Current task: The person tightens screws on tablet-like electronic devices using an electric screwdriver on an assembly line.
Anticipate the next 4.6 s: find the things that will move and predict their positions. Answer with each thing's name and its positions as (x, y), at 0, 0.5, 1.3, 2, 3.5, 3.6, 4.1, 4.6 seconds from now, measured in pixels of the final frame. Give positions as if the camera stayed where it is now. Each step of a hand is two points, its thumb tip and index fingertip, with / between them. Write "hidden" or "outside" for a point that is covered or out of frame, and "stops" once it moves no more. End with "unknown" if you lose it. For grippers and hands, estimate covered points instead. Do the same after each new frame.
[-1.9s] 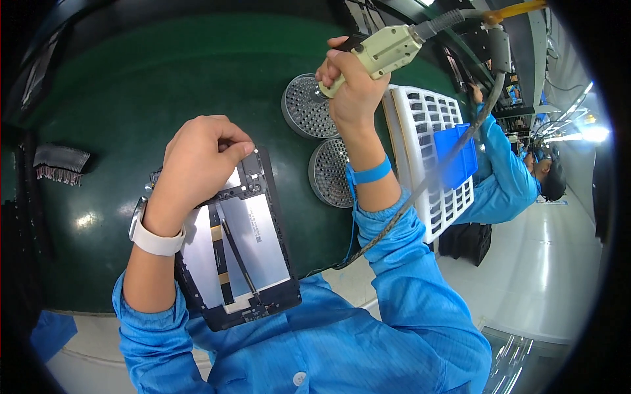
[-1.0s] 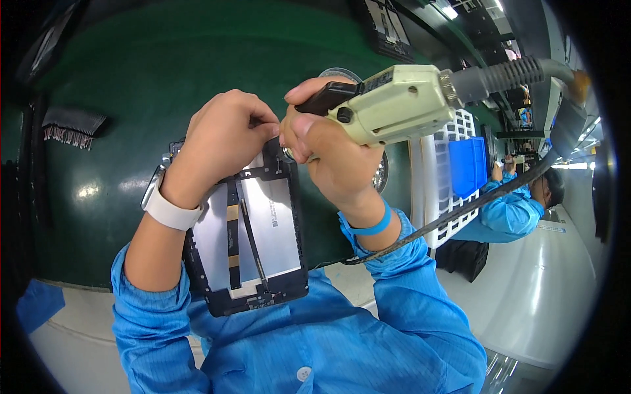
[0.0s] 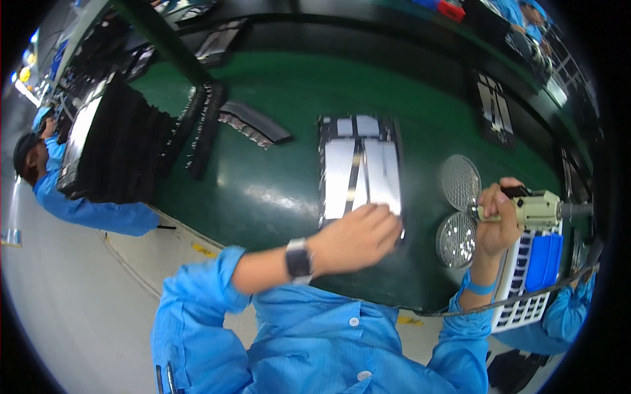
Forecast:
cream electric screwdriver: (527, 210) (515, 205) (514, 210) (515, 210) (512, 207) (514, 210) (505, 212) (474, 209)
open black tablet with silver panel: (361, 177) (372, 56) (299, 42) stops
open black tablet with silver panel: (85, 133) (85, 133) (92, 130) (92, 122) (231, 149) (336, 162) (408, 180) (406, 180)
left hand: (388, 245)/(396, 223) (398, 94)/(404, 88) (79, 134)/(74, 127) (80, 124)/(80, 128) (168, 143)/(174, 102) (281, 163)/(273, 143) (388, 175)/(380, 143) (386, 175)/(385, 148)
right hand: (500, 197)/(503, 180) (488, 193)/(493, 185) (487, 197)/(495, 187) (482, 199)/(499, 187) (482, 197)/(485, 189) (484, 200)/(486, 191) (455, 207)/(458, 189) (417, 211)/(424, 194)

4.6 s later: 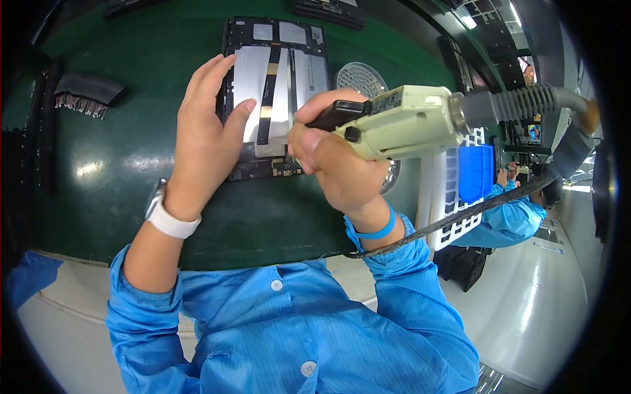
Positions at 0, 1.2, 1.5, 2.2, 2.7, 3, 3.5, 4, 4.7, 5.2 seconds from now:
cream electric screwdriver: (394, 123) (452, 112) (450, 110) (463, 125) (468, 123) (446, 81) (412, 78) (437, 93) (452, 113) (451, 109)
open black tablet with silver panel: (276, 98) (294, 95) (294, 95) (294, 95) (286, 129) (272, 206) (266, 210) (264, 202) (266, 201) (260, 209)
small dark metal bracket: hidden hidden hidden (310, 29) (306, 53) (295, 119) (298, 125) stops
left hand: (247, 98)/(237, 62) (115, 89)/(120, 77) (113, 87)/(117, 71) (314, 30)/(306, 21) (312, 53)/(309, 45) (300, 111)/(297, 106) stops
right hand: (299, 139)/(306, 111) (414, 97)/(416, 88) (411, 97)/(411, 90) (419, 105)/(429, 93) (426, 100)/(433, 88) (384, 64)/(378, 44) (348, 76)/(341, 60) (374, 81)/(377, 62) (417, 98)/(416, 87) (416, 94)/(419, 84)

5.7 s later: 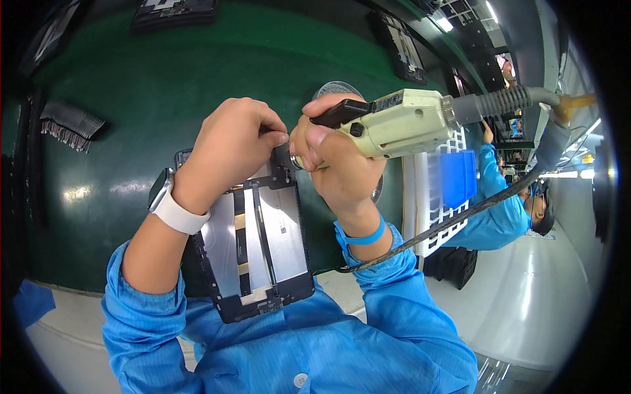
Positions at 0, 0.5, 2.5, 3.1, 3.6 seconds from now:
cream electric screwdriver: (392, 125) hidden (409, 129) (415, 118) (445, 134)
open black tablet with silver panel: (251, 236) (250, 236) outside stops
open black tablet with silver panel: (175, 12) (175, 12) outside (254, 174) (254, 174)
left hand: (279, 136)/(280, 135) (274, 136)/(277, 134) (65, 44)/(73, 23) (195, 241)/(188, 224) (134, 108)/(134, 102)

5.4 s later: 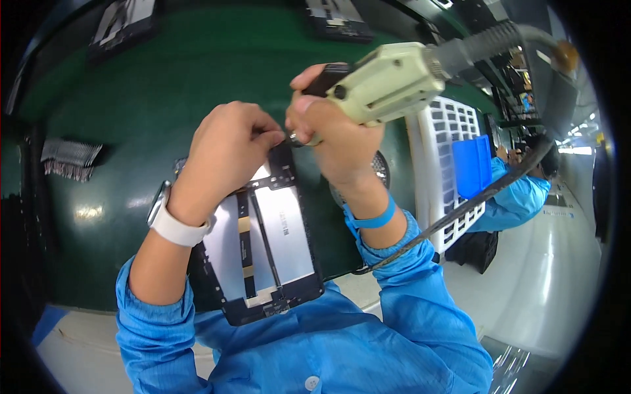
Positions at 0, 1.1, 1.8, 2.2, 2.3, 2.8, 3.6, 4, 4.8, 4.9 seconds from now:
cream electric screwdriver: (383, 86) (403, 66) (415, 69) (400, 102) (392, 101) (371, 104) (428, 157) (421, 158) (347, 176) (335, 181)
open black tablet with silver panel: (256, 236) (255, 234) (254, 236) (254, 240) (256, 240) (256, 240) (228, 170) (216, 148) stops
left hand: (274, 138)/(272, 135) (269, 140)/(269, 137) (269, 136)/(266, 133) (274, 134)/(273, 132) (275, 134)/(275, 132) (272, 134)/(272, 132) (258, 270)/(264, 243) (240, 234)/(229, 195) (256, 229)/(248, 189) (252, 228)/(244, 189)
right hand: (308, 97)/(302, 82) (354, 64)/(351, 54) (361, 65)/(360, 54) (319, 119)/(303, 89) (308, 121)/(300, 94) (287, 131)/(282, 105) (358, 159)/(366, 140) (353, 160)/(359, 139) (249, 210)/(239, 179) (240, 212)/(230, 184)

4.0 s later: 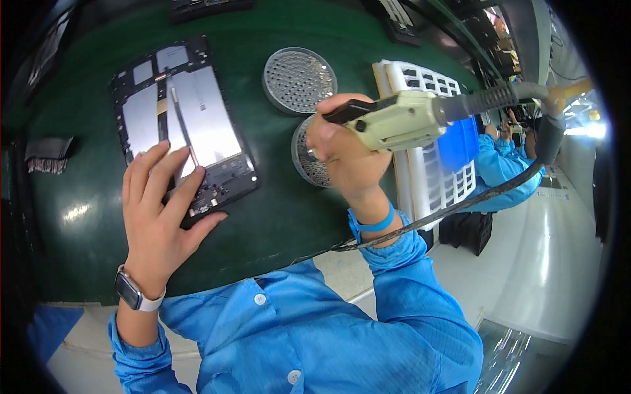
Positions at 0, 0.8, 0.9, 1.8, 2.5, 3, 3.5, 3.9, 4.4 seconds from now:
cream electric screwdriver: (396, 122) (294, 130) (281, 137) (330, 89) (381, 105) (272, 146) (251, 158) (226, 170) (429, 95)
open black tablet with silver panel: (182, 128) (137, 152) (132, 150) (146, 154) (129, 128) (124, 180) (119, 183) (118, 190) (139, 146)
left hand: (208, 215)/(193, 173) (224, 209)/(211, 166) (221, 208)/(207, 166) (221, 209)/(201, 166) (207, 220)/(191, 175) (210, 217)/(194, 174) (209, 219)/(193, 173) (209, 217)/(193, 173) (201, 227)/(186, 186)
right hand: (320, 129)/(324, 105) (201, 182)/(187, 147) (192, 183)/(179, 153) (288, 114)/(253, 75) (463, 136)/(308, 59) (392, 133)/(169, 115) (388, 145)/(160, 138) (366, 173)/(147, 153) (498, 128)/(387, 37)

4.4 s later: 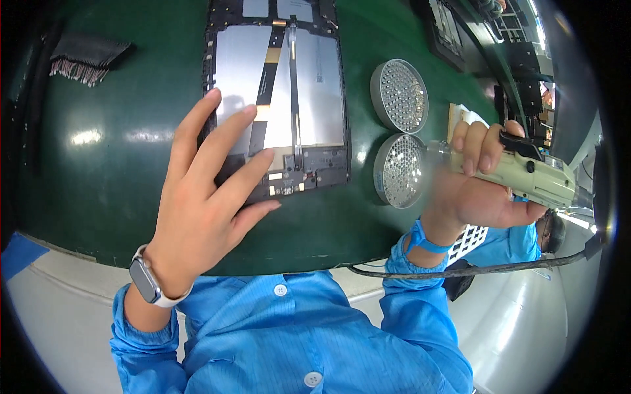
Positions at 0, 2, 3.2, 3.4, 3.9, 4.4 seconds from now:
cream electric screwdriver: (518, 172) (476, 85) (512, 166) (503, 159) (512, 161) (513, 155)
open black tablet with silver panel: (278, 97) outside stops
open black tablet with silver panel: hidden (262, 52) (312, 92) (312, 92) (312, 92) (303, 121)
small dark metal bracket: hidden hidden outside (358, 4) (348, 18) (341, 41)
left hand: (256, 207)/(265, 158) (173, 73)/(157, 27) outside (369, 7)/outside (358, 11)/(345, 9) (348, 30)/(341, 23)
right hand: (545, 214)/(518, 121) (506, 118)/(464, 54) (533, 207)/(469, 105) (525, 195)/(468, 104) (530, 195)/(480, 100) (528, 192)/(486, 99)

